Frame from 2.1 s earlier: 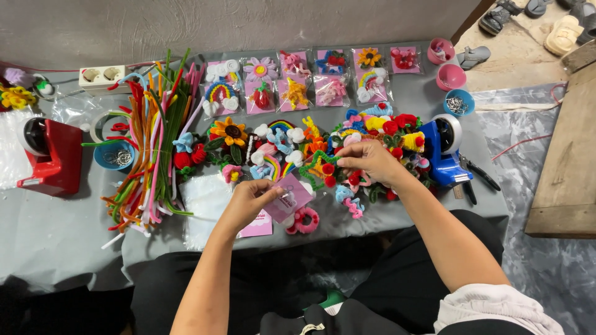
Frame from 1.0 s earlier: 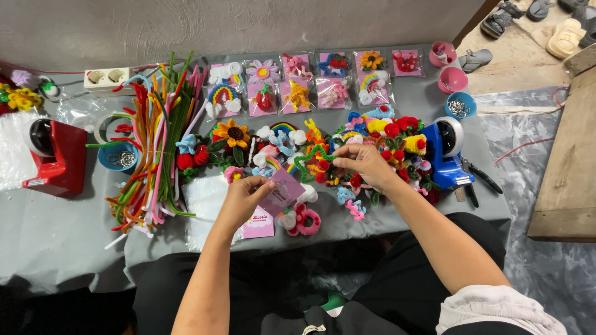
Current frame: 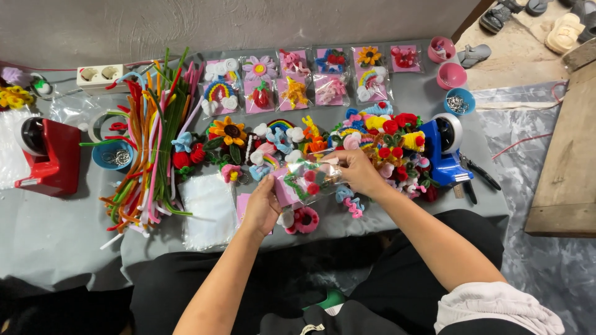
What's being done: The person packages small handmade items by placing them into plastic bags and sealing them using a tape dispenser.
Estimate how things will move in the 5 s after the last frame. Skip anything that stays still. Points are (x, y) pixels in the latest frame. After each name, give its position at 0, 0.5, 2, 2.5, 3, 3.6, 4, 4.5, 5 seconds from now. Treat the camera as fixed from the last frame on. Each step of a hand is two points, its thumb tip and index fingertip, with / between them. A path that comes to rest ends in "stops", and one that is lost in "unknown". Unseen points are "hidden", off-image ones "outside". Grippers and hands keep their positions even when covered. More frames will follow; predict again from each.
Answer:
clear plastic bag: (304, 180) (304, 179) (307, 176) (301, 164) (300, 173) (297, 182) (297, 185) (293, 185) (295, 191)
left hand: (270, 178)/(279, 172) (268, 176)/(276, 169) (289, 178)/(290, 172) (285, 183)/(282, 167) (282, 175)/(281, 171) (278, 173)/(280, 171) (276, 174)/(278, 172) (273, 172)/(276, 170) (271, 168)/(265, 167)
right hand: (322, 170)/(319, 163) (324, 180)/(322, 170) (329, 162)/(327, 163) (323, 157)/(324, 159) (322, 159)/(320, 158) (319, 164)/(317, 164) (320, 162)/(332, 161) (314, 176)/(311, 170) (318, 167)/(313, 173)

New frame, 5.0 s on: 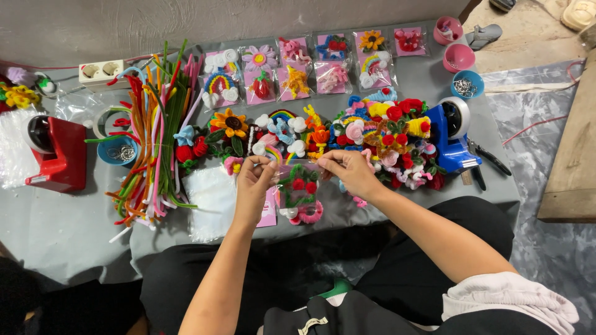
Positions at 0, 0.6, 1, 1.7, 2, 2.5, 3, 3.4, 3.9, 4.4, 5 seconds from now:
green star charm with red cherries: (300, 186) (299, 178) (297, 179) (307, 200) hidden hidden hidden hidden hidden hidden hidden
pink backing card: (299, 185) (298, 177) (295, 178) (307, 204) (307, 191) (313, 183) (321, 183) (327, 184) (316, 174) (316, 173) (313, 170)
clear plastic bag: (299, 185) (298, 177) (296, 178) (307, 203) (307, 191) (313, 183) (321, 182) (327, 183) (316, 173) (317, 172) (313, 169)
left hand: (274, 163)/(268, 161) (277, 165)/(278, 166) (274, 163)/(274, 168) (303, 186)/(303, 184) (281, 166)/(299, 176) (295, 172)/(298, 170) (299, 173)/(302, 174) (310, 178)/(313, 173) (299, 175)/(300, 164) (300, 173)/(301, 162) (300, 171)/(296, 160)
right hand: (322, 161)/(317, 167) (323, 159)/(320, 161) (321, 160)/(319, 165) (315, 193)/(304, 187) (318, 190)/(320, 188) (328, 176)/(321, 163) (342, 171)/(339, 158) (371, 168)/(369, 153) (491, 160)/(488, 154) (497, 167)/(496, 165) (449, 193)/(448, 196)

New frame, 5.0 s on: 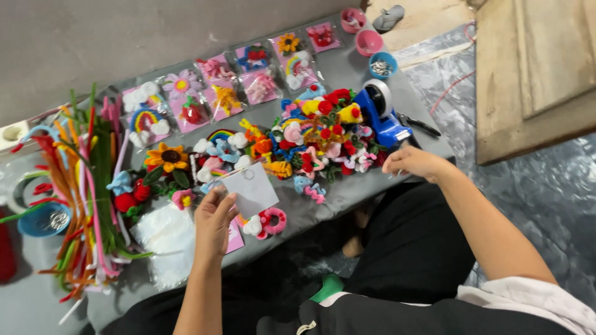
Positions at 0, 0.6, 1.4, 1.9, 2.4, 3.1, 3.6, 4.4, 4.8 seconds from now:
green star charm with red cherries: hidden hidden hidden hidden (249, 209) (239, 190) (243, 194) (248, 195) (247, 201)
pink backing card: (250, 190) (249, 193) (249, 193) (234, 189) (249, 209) (234, 192) (237, 197) (243, 194) (243, 200)
clear plastic bag: (250, 189) (249, 193) (249, 193) (234, 189) (249, 209) (236, 192) (238, 197) (244, 195) (244, 201)
left hand: (236, 195)/(230, 185) (238, 199)/(235, 191) (240, 201)/(235, 191) (223, 198)/(217, 192) (248, 205)/(255, 200) (219, 192)/(227, 188) (224, 197)/(228, 190) (229, 197)/(243, 197) (226, 198)/(241, 209)
right hand: (385, 169)/(385, 172) (257, 188)/(258, 188) (252, 187)/(260, 185) (259, 194)/(265, 187) (254, 208)/(235, 193) (248, 196)/(230, 159) (253, 199)/(233, 171) (245, 169)/(258, 189) (242, 173)/(256, 195)

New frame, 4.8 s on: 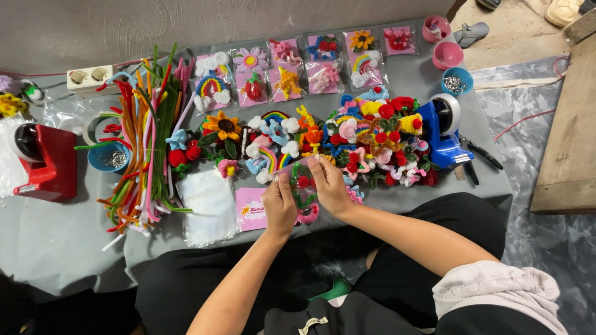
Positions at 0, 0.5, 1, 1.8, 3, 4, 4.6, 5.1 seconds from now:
green star charm with red cherries: (304, 184) (303, 185) (304, 185) (303, 172) (417, 74) (414, 59) stops
pink backing card: (300, 182) (300, 184) (300, 183) (300, 170) (417, 75) (414, 60) stops
clear plastic bag: (301, 183) (301, 185) (301, 184) (300, 171) (417, 75) (414, 60) stops
left hand: (284, 176)/(293, 190) (284, 176)/(293, 191) (285, 175)/(294, 193) (271, 166)/(279, 164) (266, 182)/(277, 174) (270, 177)/(283, 172) (264, 176)/(277, 170) (253, 179)/(268, 171)
right hand: (308, 157)/(315, 181) (309, 158)/(316, 181) (309, 158)/(316, 182) (316, 153)/(312, 153) (430, 63)/(432, 68) (367, 83)/(377, 55) (325, 91)/(320, 67) (307, 99)/(298, 83)

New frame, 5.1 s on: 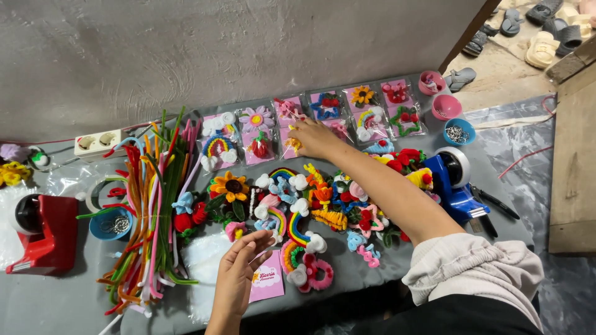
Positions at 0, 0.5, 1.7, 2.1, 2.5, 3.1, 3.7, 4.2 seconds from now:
left hand: (251, 244)/(265, 233) (237, 247)/(252, 235) (228, 254)/(243, 239) (223, 253)/(237, 238) (179, 251)/(188, 231) (189, 255)/(179, 252) (200, 250)/(178, 256) (187, 256)/(185, 258)
right hand: (301, 151)/(291, 135) (263, 155)/(253, 142) (238, 152)/(240, 147) (265, 149)/(258, 126) (269, 144)/(264, 122) (309, 229)/(312, 214) (267, 264)/(273, 235) (266, 263)/(273, 234)

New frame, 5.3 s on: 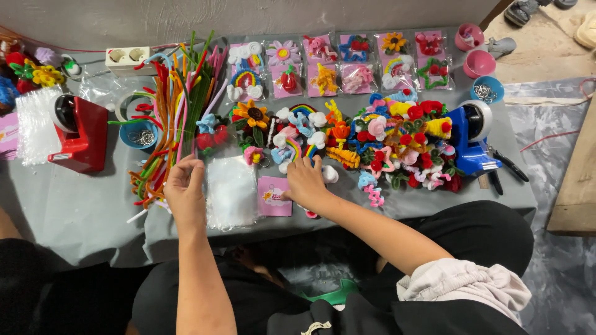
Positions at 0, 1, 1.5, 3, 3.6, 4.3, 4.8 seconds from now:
clear plastic bag: (212, 154) (251, 151) (277, 143) (354, 150) (357, 145) (354, 154) (347, 169)
pink backing card: (274, 196) (274, 196) (274, 194) (421, 87) (414, 94) (373, 138) (357, 156)
left hand: (202, 164)/(201, 163) (225, 153)/(220, 148) (249, 145)/(259, 142) (332, 155)/(331, 155) (323, 156)/(325, 157) (323, 160)/(330, 161) (322, 177)/(324, 177)
right hand: (283, 199)/(294, 173) (285, 192)/(289, 184) (284, 185)/(289, 187) (400, 121)/(401, 88) (397, 131)/(389, 104) (365, 162)/(356, 145) (354, 166)/(345, 151)

